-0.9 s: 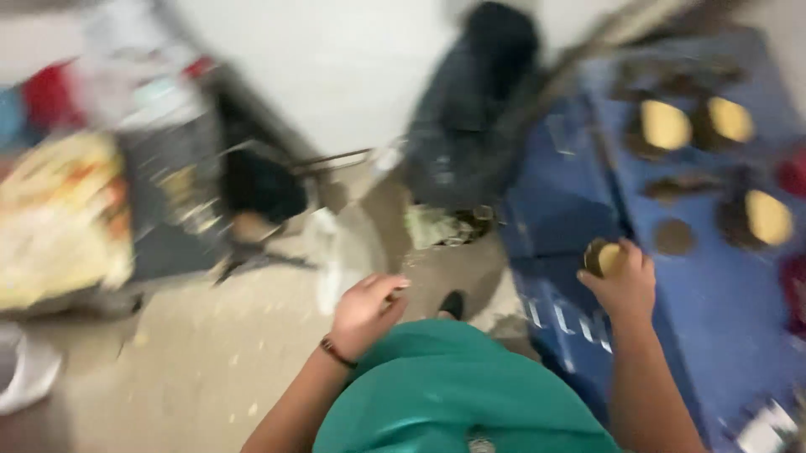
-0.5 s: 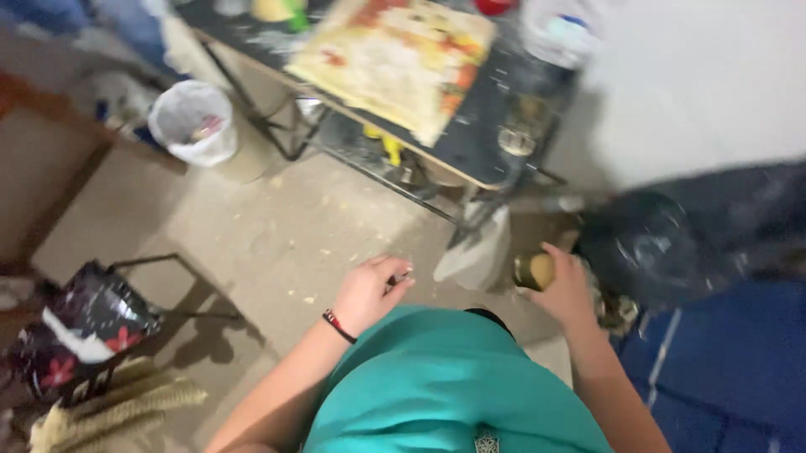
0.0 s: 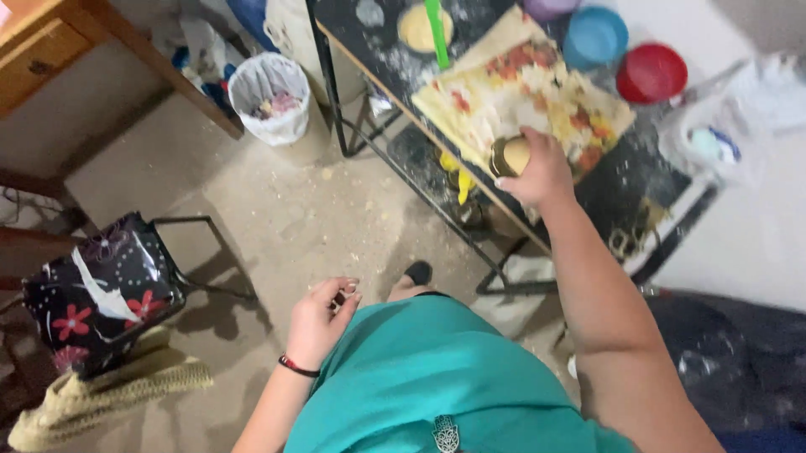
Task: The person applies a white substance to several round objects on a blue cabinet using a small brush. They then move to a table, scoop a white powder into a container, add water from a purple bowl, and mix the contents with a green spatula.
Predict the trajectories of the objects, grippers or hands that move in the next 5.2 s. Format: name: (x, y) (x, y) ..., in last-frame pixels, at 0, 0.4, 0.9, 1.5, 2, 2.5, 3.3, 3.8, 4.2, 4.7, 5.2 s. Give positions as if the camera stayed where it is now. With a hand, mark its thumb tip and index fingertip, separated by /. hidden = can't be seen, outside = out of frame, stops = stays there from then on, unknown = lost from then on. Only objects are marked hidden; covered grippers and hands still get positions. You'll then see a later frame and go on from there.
small dark round mold with cream filling: (510, 156) (510, 137) (528, 130) stops
metal bowl of pale yellow paste: (424, 28) (424, 28) (424, 28) (451, 30) (501, 88) (521, 96) (515, 100) (494, 86) (501, 88) (514, 97) (514, 89)
green spatula: (437, 31) (437, 31) (438, 27) (514, 67) (515, 78) (536, 125) (506, 132) (539, 180) (536, 177) (518, 132) (506, 132)
left hand: (357, 298)/(353, 289) (376, 184)/(373, 176) (392, 65)/(393, 57) (432, 19)/(442, 12) (497, 39)/(533, 76) (527, 67)/(539, 74) (519, 59)/(537, 79) (488, 40)/(507, 66) (493, 35)/(516, 69) (523, 55)/(539, 74) (506, 47)/(528, 63)
right hand: (498, 183)/(524, 130) (501, 167)/(528, 109) (440, 56)/(454, 15) (479, 64)/(468, 66) (545, 68)/(546, 68) (543, 130)/(549, 128) (511, 124)/(514, 135) (537, 177)/(548, 172) (540, 184)/(551, 179) (519, 131)/(527, 125) (511, 131)/(510, 128)

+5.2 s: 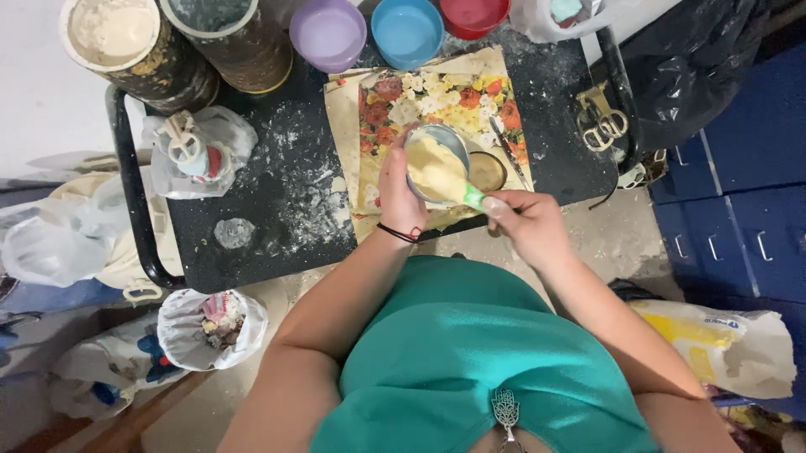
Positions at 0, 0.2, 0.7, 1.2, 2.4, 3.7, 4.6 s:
metal bowl of pale yellow paste: (436, 164) (410, 162) (403, 172) (398, 175) (405, 176) (419, 176) (329, 193)
green spatula: (469, 194) (513, 171) (503, 179) (498, 178) (506, 173) (448, 174) (372, 181)
left hand: (398, 150)/(411, 126) (361, 149)/(392, 133) (353, 154)/(386, 137) (349, 160)/(382, 142) (353, 158)/(390, 142) (375, 151)/(408, 141) (286, 194)/(295, 168)
right hand: (487, 204)/(481, 201) (529, 184)/(527, 178) (528, 189)/(516, 176) (520, 188)/(510, 177) (530, 185)/(519, 174) (484, 182)/(470, 175) (390, 193)/(377, 192)

